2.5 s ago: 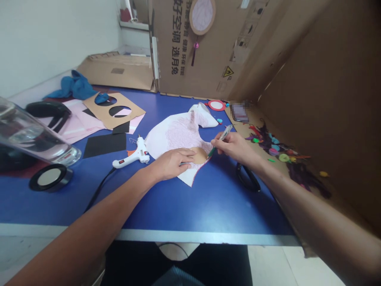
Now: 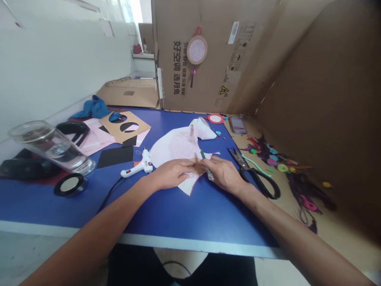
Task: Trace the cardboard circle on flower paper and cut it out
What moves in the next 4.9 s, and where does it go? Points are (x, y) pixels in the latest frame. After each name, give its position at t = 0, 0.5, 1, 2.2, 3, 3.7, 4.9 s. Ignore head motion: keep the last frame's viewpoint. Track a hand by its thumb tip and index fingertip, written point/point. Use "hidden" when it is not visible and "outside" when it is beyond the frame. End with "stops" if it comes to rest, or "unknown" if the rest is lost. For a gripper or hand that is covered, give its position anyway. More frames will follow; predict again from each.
clear pen with green grip: (207, 165) (207, 165) (206, 165) (206, 165) (208, 164) (209, 163) (190, 146)
white hot glue gun: (142, 166) (142, 166) (142, 166) (130, 172) stops
left hand: (187, 176)/(201, 173) (178, 192)/(188, 184) (129, 232)/(140, 212) (116, 182)/(118, 179) (213, 189)/(202, 169) (219, 187)/(204, 166) (223, 189)/(207, 171)
right hand: (213, 169)/(201, 168) (212, 168)/(200, 167) (213, 169)/(201, 167) (212, 169)/(201, 167) (209, 168)/(201, 167) (206, 169)/(202, 168) (182, 148)/(190, 153)

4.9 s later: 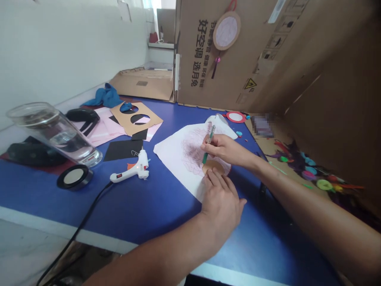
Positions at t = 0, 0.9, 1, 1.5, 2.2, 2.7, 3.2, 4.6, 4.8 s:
clear pen with green grip: (208, 145) (204, 147) (204, 147) (204, 145) (206, 143) (208, 142) (210, 140) (215, 141) (216, 141)
right hand: (199, 147)/(208, 154) (195, 149)/(205, 154) (195, 148)/(204, 154) (194, 148)/(203, 153) (196, 146)/(206, 152) (200, 144)/(208, 150) (201, 142)/(210, 148) (206, 142)/(213, 148) (206, 142)/(213, 147)

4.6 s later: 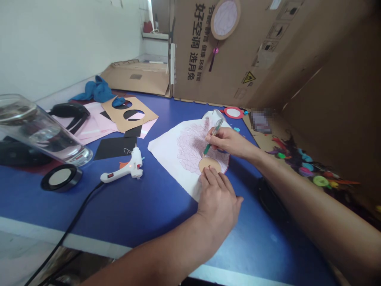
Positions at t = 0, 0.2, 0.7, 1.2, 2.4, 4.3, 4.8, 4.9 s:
clear pen with green grip: (213, 137) (213, 138) (216, 138) (217, 138) (231, 159) (223, 200) (214, 178) (212, 177)
left hand: (239, 197)/(220, 173) (239, 197)/(220, 173) (239, 197)/(221, 173) (239, 197)/(220, 172) (236, 195)/(220, 170) (196, 163)/(204, 169) (195, 165)/(205, 175) (196, 166)/(207, 175)
right hand: (203, 139)/(210, 144) (203, 139)/(209, 144) (205, 139)/(213, 145) (207, 139)/(214, 145) (232, 166)/(220, 164) (214, 197)/(211, 197) (206, 177)/(204, 175) (205, 176)/(204, 174)

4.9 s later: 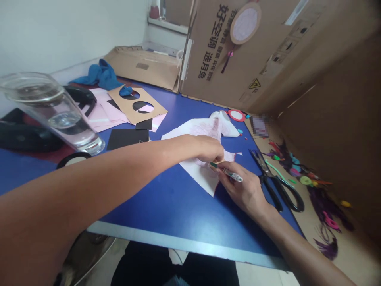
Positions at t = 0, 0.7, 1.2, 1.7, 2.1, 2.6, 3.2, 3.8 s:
clear pen with green grip: (226, 172) (224, 173) (226, 178) (227, 179) (228, 179) (231, 183) (232, 180) (239, 183)
left hand: (208, 161)/(216, 170) (207, 163)/(211, 167) (207, 164)/(210, 168) (206, 164)/(210, 167) stops
right hand: (219, 171)/(217, 168) (217, 171)/(216, 170) (218, 176)/(217, 175) (219, 178)/(217, 177) (220, 178)/(219, 177) (223, 182)/(222, 181) (223, 178)/(222, 177) (229, 181)/(228, 180)

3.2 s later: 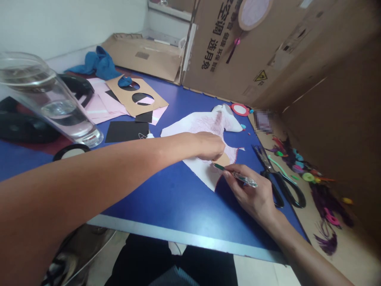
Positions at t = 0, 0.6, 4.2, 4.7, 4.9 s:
clear pen with green grip: (235, 175) (241, 178) (259, 166) (238, 161) (237, 160)
right hand: (225, 173)/(224, 172) (231, 176)/(230, 175) (250, 162)/(249, 168) (236, 166)/(227, 164) (235, 166)/(227, 165)

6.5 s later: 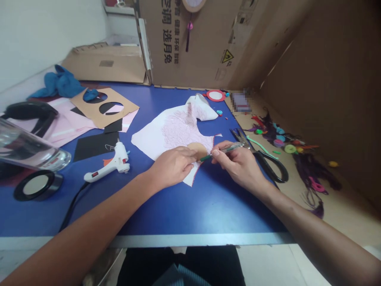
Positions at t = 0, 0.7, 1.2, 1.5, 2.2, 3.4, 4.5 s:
clear pen with green grip: (220, 153) (226, 147) (231, 142) (227, 144) (229, 131) (222, 144) (223, 145)
right hand: (212, 150)/(215, 166) (218, 144)/(224, 161) (222, 136)/(226, 151) (217, 140)/(225, 158) (221, 130)/(225, 146) (215, 145)/(212, 147) (214, 142)/(221, 158)

